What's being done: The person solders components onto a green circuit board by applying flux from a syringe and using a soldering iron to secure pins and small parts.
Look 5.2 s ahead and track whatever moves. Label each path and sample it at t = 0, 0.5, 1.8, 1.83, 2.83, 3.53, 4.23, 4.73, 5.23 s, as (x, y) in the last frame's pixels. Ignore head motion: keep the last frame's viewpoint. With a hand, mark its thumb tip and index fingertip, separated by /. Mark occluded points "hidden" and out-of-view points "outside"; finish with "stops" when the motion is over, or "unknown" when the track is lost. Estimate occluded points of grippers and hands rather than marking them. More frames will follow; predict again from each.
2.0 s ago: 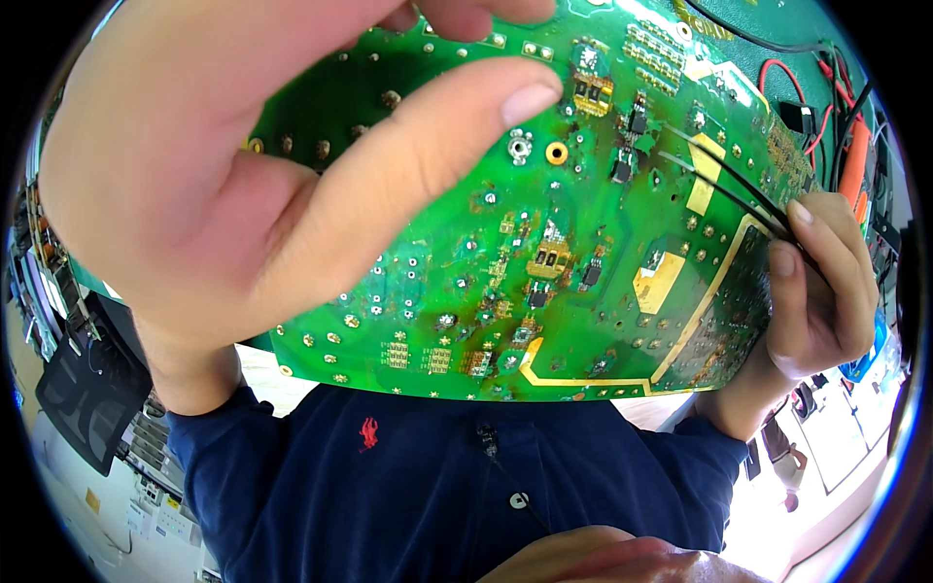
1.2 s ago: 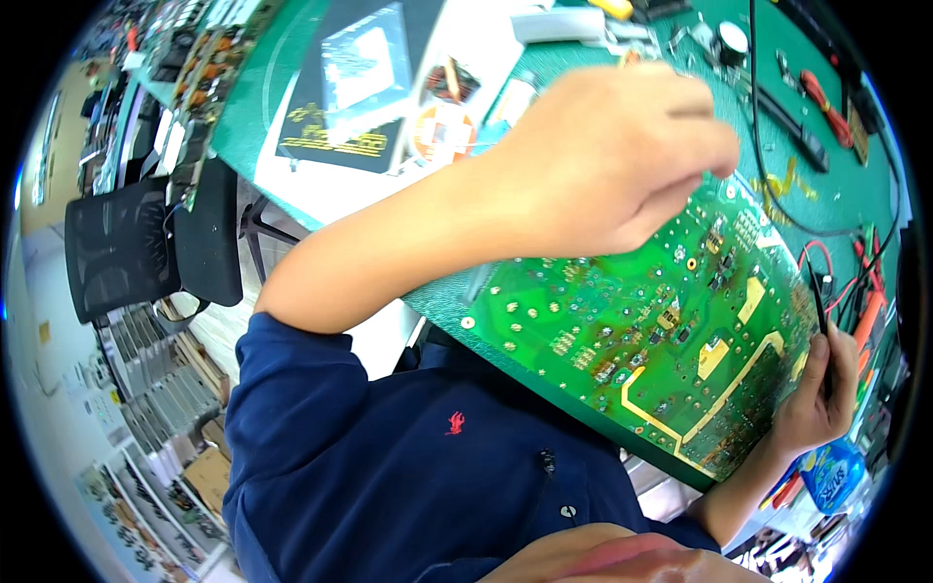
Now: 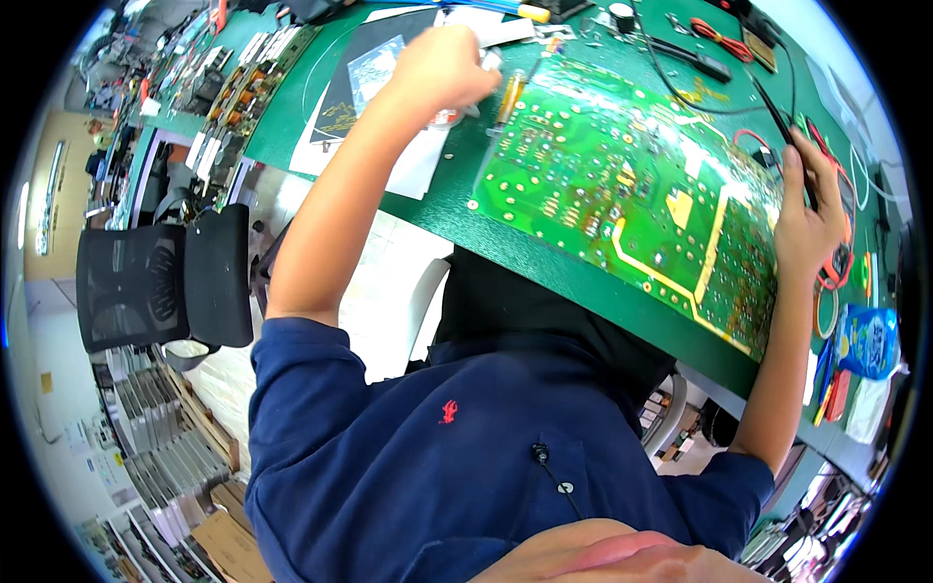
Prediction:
black tweezers: (787, 134) (826, 119) (742, 422) (743, 420) (680, 366) (637, 362) (633, 362) (657, 349) (721, 176)
gray solder paste syringe with blue and white label: (483, 70) hidden (584, 373) (584, 371) (547, 335) (535, 325) (535, 330) (533, 309) (405, 191)
left hand: (481, 67)/(466, 63) outside (574, 412)/(629, 334) (576, 410)/(630, 335) (550, 358)/(579, 316) (545, 344)/(564, 306) (541, 349)/(560, 312) (539, 328)/(557, 291) (401, 195)/(402, 151)
right hand: (792, 151)/(799, 129) (825, 145)/(818, 118) (732, 415)/(747, 367) (732, 412)/(746, 364) (677, 372)/(680, 351) (642, 370)/(652, 355) (635, 364)/(646, 357) (656, 352)/(668, 343) (727, 184)/(728, 173)

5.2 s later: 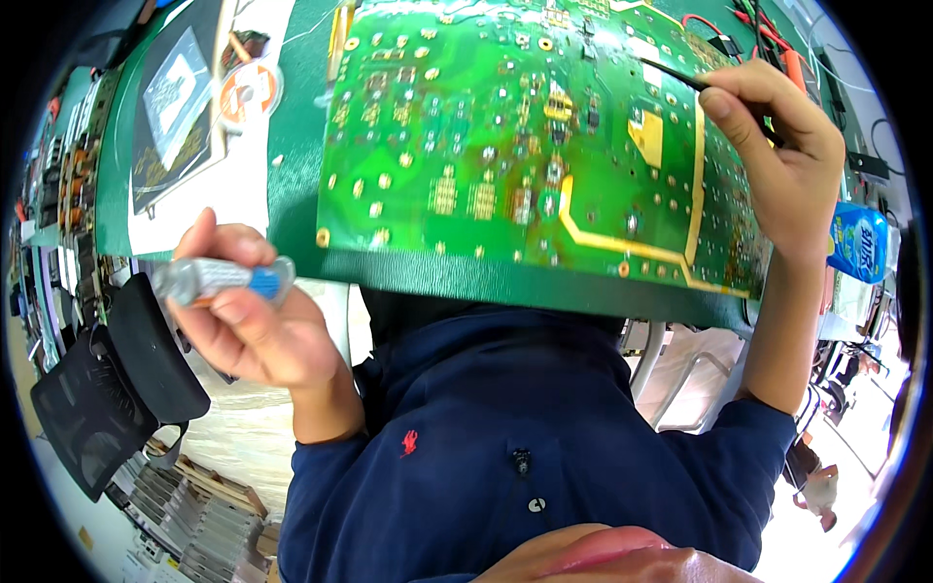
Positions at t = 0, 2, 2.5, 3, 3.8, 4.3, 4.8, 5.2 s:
black tweezers: (703, 87) (667, 84) (667, 86) (667, 88) (671, 90) (671, 90) (667, 89) (676, 85)
gray solder paste syringe with blue and white label: (222, 278) (244, 189) (242, 192) stops
left hand: (213, 300)/(197, 211) (199, 233)/(227, 142) (194, 238)/(225, 142) (194, 239)/(224, 143) (202, 238)/(224, 141) stops
right hand: (713, 101)/(711, 84) (690, 91)/(689, 66) (691, 91)/(690, 69) (695, 94)/(693, 71) stops

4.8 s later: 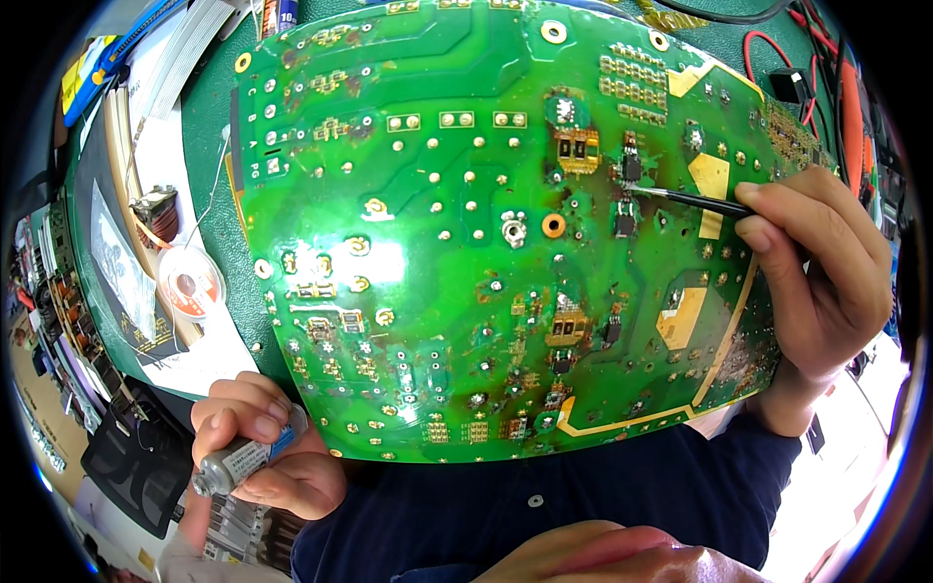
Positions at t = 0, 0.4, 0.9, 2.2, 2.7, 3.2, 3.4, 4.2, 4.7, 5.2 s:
black tweezers: (722, 206) (736, 206) (723, 209) (726, 210) (726, 207) (728, 205) (730, 205) (782, 213) (743, 157) (725, 144)
right hand: (758, 223)/(766, 191) (766, 225)/(774, 189) (756, 224)/(765, 190) (760, 226)/(768, 194) (759, 223)/(766, 192) (763, 222)/(770, 190) (763, 221)/(770, 189) (797, 229)/(795, 200) (769, 169)/(760, 152) (770, 162)/(752, 134)

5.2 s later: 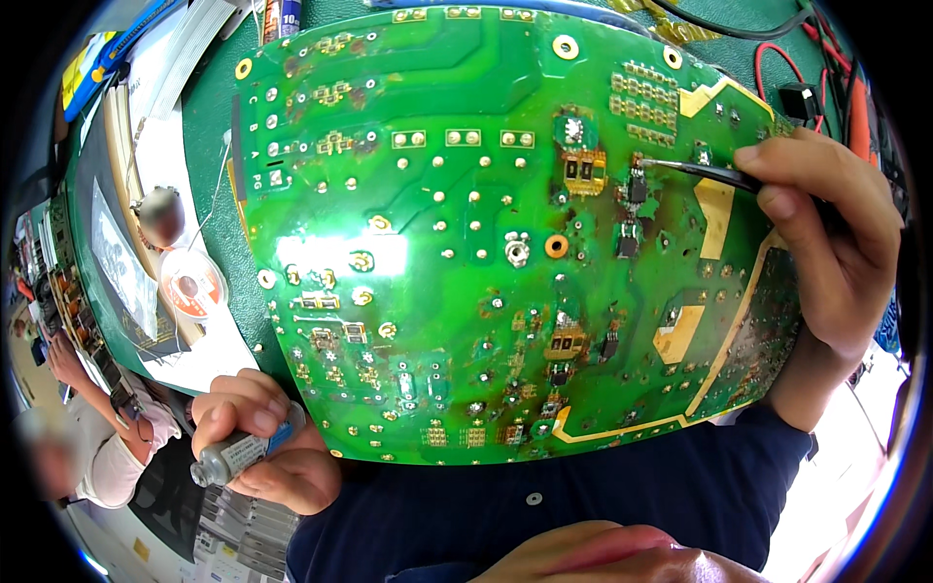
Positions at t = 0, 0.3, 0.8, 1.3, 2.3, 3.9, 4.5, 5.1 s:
right hand: (776, 198)/(760, 168) (771, 189)/(758, 154) (762, 185)/(748, 148) (761, 184)/(748, 148) (772, 192)/(760, 151) (775, 200)/(762, 160) stops

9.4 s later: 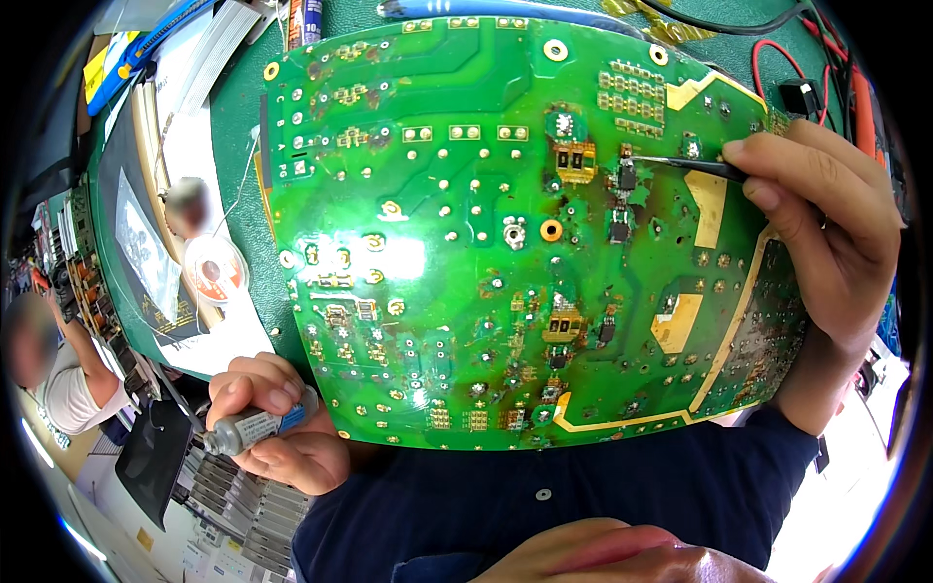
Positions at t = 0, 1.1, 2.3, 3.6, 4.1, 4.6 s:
black tweezers: (719, 169) (715, 170) (715, 212) (711, 227) stops
right hand: (766, 188)/(749, 152) (757, 187)/(742, 152) (747, 219)/(758, 195) (740, 235)/(757, 209) stops

